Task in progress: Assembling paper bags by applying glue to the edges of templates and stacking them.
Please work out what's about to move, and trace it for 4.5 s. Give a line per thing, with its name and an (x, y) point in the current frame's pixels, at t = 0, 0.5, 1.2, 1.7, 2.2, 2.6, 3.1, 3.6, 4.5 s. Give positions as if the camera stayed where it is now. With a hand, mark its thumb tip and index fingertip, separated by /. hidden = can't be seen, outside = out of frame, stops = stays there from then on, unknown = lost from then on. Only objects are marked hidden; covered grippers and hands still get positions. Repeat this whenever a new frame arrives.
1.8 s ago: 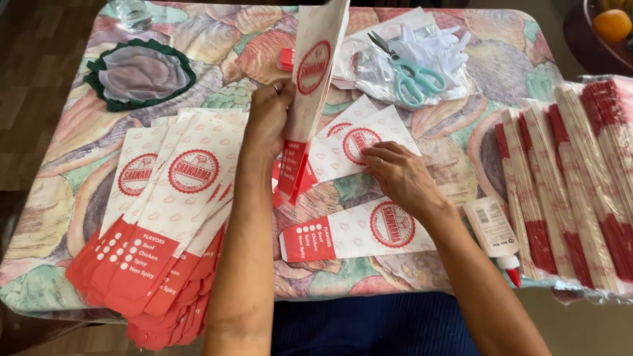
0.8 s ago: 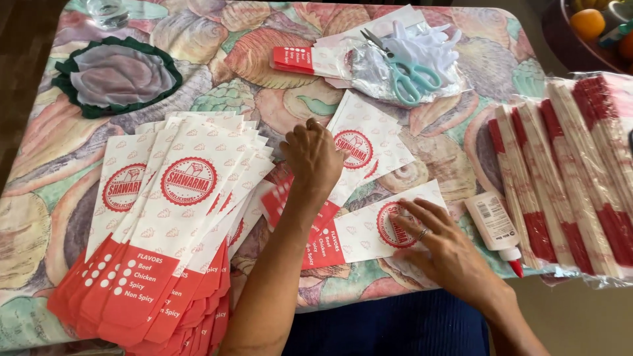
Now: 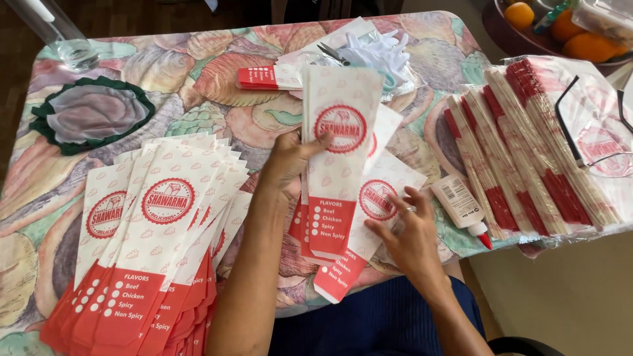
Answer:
small bunch of shawarma paper bags: (338, 158) (313, 130) (287, 111) (310, 116) (327, 121) (333, 108) (321, 121) (262, 110) (305, 120)
red and white shawarma paper bag: (368, 222) (375, 221) (387, 209) (388, 144) (336, 118) hidden hidden hidden hidden
left hand: (336, 133)/(333, 135) (284, 125)/(298, 103) (324, 135)/(300, 104) (333, 144)/(319, 123) (303, 112)/(316, 130) (321, 120)/(334, 123) (307, 120)/(318, 122) (254, 107)/(254, 99) (299, 116)/(287, 100)
right hand: (367, 223)/(389, 195) (370, 221)/(395, 186) (378, 220)/(397, 187) (379, 106)/(382, 101) (349, 113)/(355, 120) (325, 132)/(332, 109) (344, 123)/(340, 114) (419, 77)/(416, 96) (365, 106)/(353, 96)

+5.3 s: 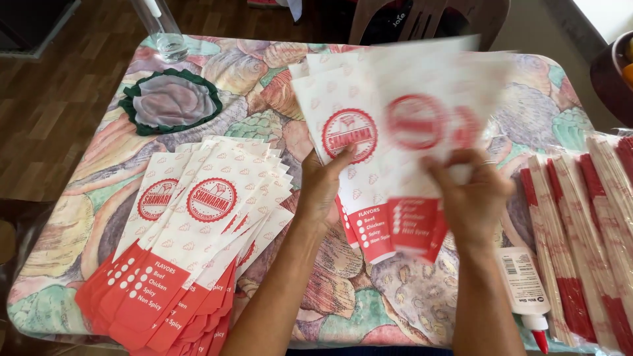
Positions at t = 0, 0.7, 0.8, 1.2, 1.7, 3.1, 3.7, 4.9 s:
large stack of shawarma paper bags: (186, 244) (186, 244) (186, 244) (186, 244) (186, 244) (186, 244) (195, 247) (221, 239)
small bunch of shawarma paper bags: (358, 158) (346, 146) (359, 146) (359, 146) (388, 158) (295, 159) (226, 110) (390, 225)
left hand: (357, 149)/(352, 136) (351, 146)/(348, 137) (363, 153)/(349, 131) (356, 148)/(369, 153) (391, 159)/(382, 139) (124, 199)/(113, 208) (167, 243)/(152, 221) (217, 267)/(168, 245)
right hand: (429, 159)/(446, 162) (470, 152)/(544, 121) (472, 156)/(484, 137) (445, 156)/(460, 145) (398, 169)/(423, 121) (330, 223)/(337, 181) (308, 158)/(269, 103) (401, 261)/(410, 234)

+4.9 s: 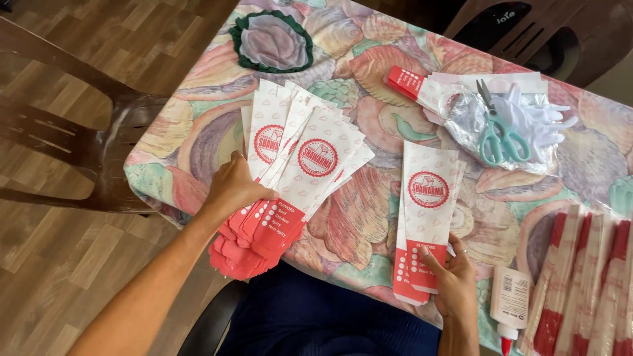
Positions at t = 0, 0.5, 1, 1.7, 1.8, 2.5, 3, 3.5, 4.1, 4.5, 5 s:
large stack of shawarma paper bags: (287, 178) (290, 181) (291, 152) (272, 161) (273, 164) (297, 158) (307, 164) (247, 125) (210, 121) (200, 128) (211, 130)
small bunch of shawarma paper bags: (425, 218) (427, 217) (428, 219) (326, 143) (309, 155) hidden hidden hidden hidden hidden hidden
red and white shawarma paper bag: hidden hidden hidden hidden hidden hidden hidden hidden hidden (306, 171) (373, 197)
red and white shawarma paper bag: hidden hidden hidden hidden hidden hidden hidden hidden hidden (279, 161) (309, 175)
left hand: (278, 199)/(245, 168) (281, 197)/(268, 175) (305, 170)/(314, 134) (266, 140)/(251, 148) (272, 140)/(253, 151) (287, 154)/(264, 142) (298, 165)/(277, 137) (215, 143)/(206, 105) (201, 133)/(205, 108) (310, 184)/(302, 150) (306, 202)/(312, 173)
right hand: (425, 249)/(439, 231) (428, 247)/(440, 232) (428, 249)/(441, 237) (308, 180)/(325, 170) (292, 184)/(304, 174) (303, 169)/(333, 165) (295, 171)/(314, 161) (238, 154)/(267, 129) (279, 188)/(283, 163) (319, 228)/(316, 217) (363, 262)/(365, 247)

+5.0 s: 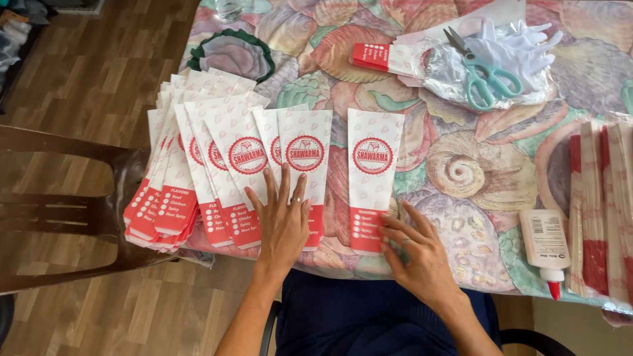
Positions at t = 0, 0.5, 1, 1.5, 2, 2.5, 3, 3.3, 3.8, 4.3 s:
red and white shawarma paper bag: (372, 178) (381, 182) (389, 185) (388, 186) (404, 186) (484, 190) (487, 189) stops
red and white shawarma paper bag: (305, 176) (309, 173) (309, 173) (309, 173) (309, 171) (407, 188) (416, 188) (411, 193) stops
left hand: (309, 203)/(305, 173) (378, 266)/(379, 251) (385, 262)/(384, 256) (375, 255)/(384, 246) (336, 229)/(352, 220) (407, 250)/(427, 225) (404, 270)/(405, 259) (408, 271)/(408, 265) (418, 258)/(410, 255) (403, 263)/(412, 239)
right hand: (382, 245)/(379, 230) (385, 271)/(387, 253) (399, 264)/(399, 260) (401, 258)/(402, 254) (404, 258)/(400, 240) (489, 263)/(482, 240) (413, 277)/(420, 260) (421, 275)/(423, 267) (420, 264)/(426, 264) (479, 256)/(476, 248)

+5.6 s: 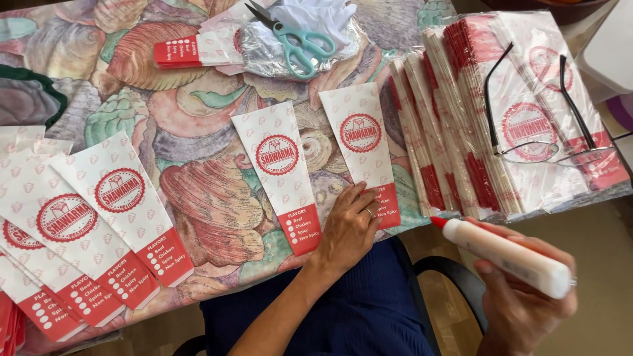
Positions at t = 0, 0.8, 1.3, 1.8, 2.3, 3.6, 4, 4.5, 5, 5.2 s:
white glue bottle with red tip: (509, 257) (454, 234) (453, 236) (465, 240) (443, 236) (450, 245) (397, 245) (400, 244) (378, 249) (385, 247)
red and white shawarma paper bag: (283, 177) (283, 177) (283, 177) (283, 177) (283, 177) (296, 178) (311, 176) stops
left hand: (381, 216)/(378, 202) (383, 239)/(383, 202) (383, 238)/(382, 201) (387, 223)/(383, 203) (368, 214)/(382, 201) (321, 239)/(313, 217) (337, 253)/(327, 214) (340, 251)/(326, 213) (320, 240)/(326, 213) (319, 235)/(326, 212)
right hand: (475, 262)/(516, 243) (436, 237)/(461, 236) (435, 241)/(457, 235) (448, 242)/(475, 239) (425, 242)/(449, 233) (435, 251)/(458, 240) (383, 256)/(401, 241) (386, 254)/(405, 239) (364, 259)/(381, 244) (373, 257)/(392, 244)

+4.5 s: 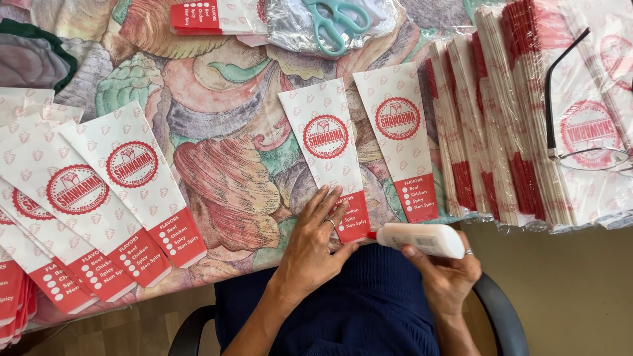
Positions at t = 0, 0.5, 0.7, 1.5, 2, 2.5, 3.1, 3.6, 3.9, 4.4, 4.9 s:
white glue bottle with red tip: (422, 239) (399, 242) (407, 242) (500, 250) (476, 239) (413, 239) (422, 216) (279, 236) (229, 214) (185, 66) (178, 72)
red and white shawarma paper bag: (330, 160) (330, 160) (330, 160) (361, 153) stops
red and white shawarma paper bag: (144, 187) (144, 187) (144, 187) (144, 187) (234, 172) (315, 160) (311, 162) stops
left hand: (358, 241)/(346, 201) (337, 229)/(346, 201) (337, 224)/(346, 200) (363, 210)/(371, 190) (266, 220)/(262, 193) (322, 231)/(319, 221) (331, 250)/(328, 232) (278, 243)/(273, 224) (245, 219)/(229, 200) (202, 67)/(188, 47) (322, 248)/(323, 236)
right hand: (406, 248)/(428, 234) (382, 252)/(401, 237) (392, 250)/(413, 238) (492, 249)/(514, 240) (469, 241)/(483, 235) (402, 248)/(425, 225) (417, 228)/(430, 210) (292, 218)/(283, 195) (302, 204)/(295, 188) (347, 226)/(344, 216) (335, 250)/(335, 233)

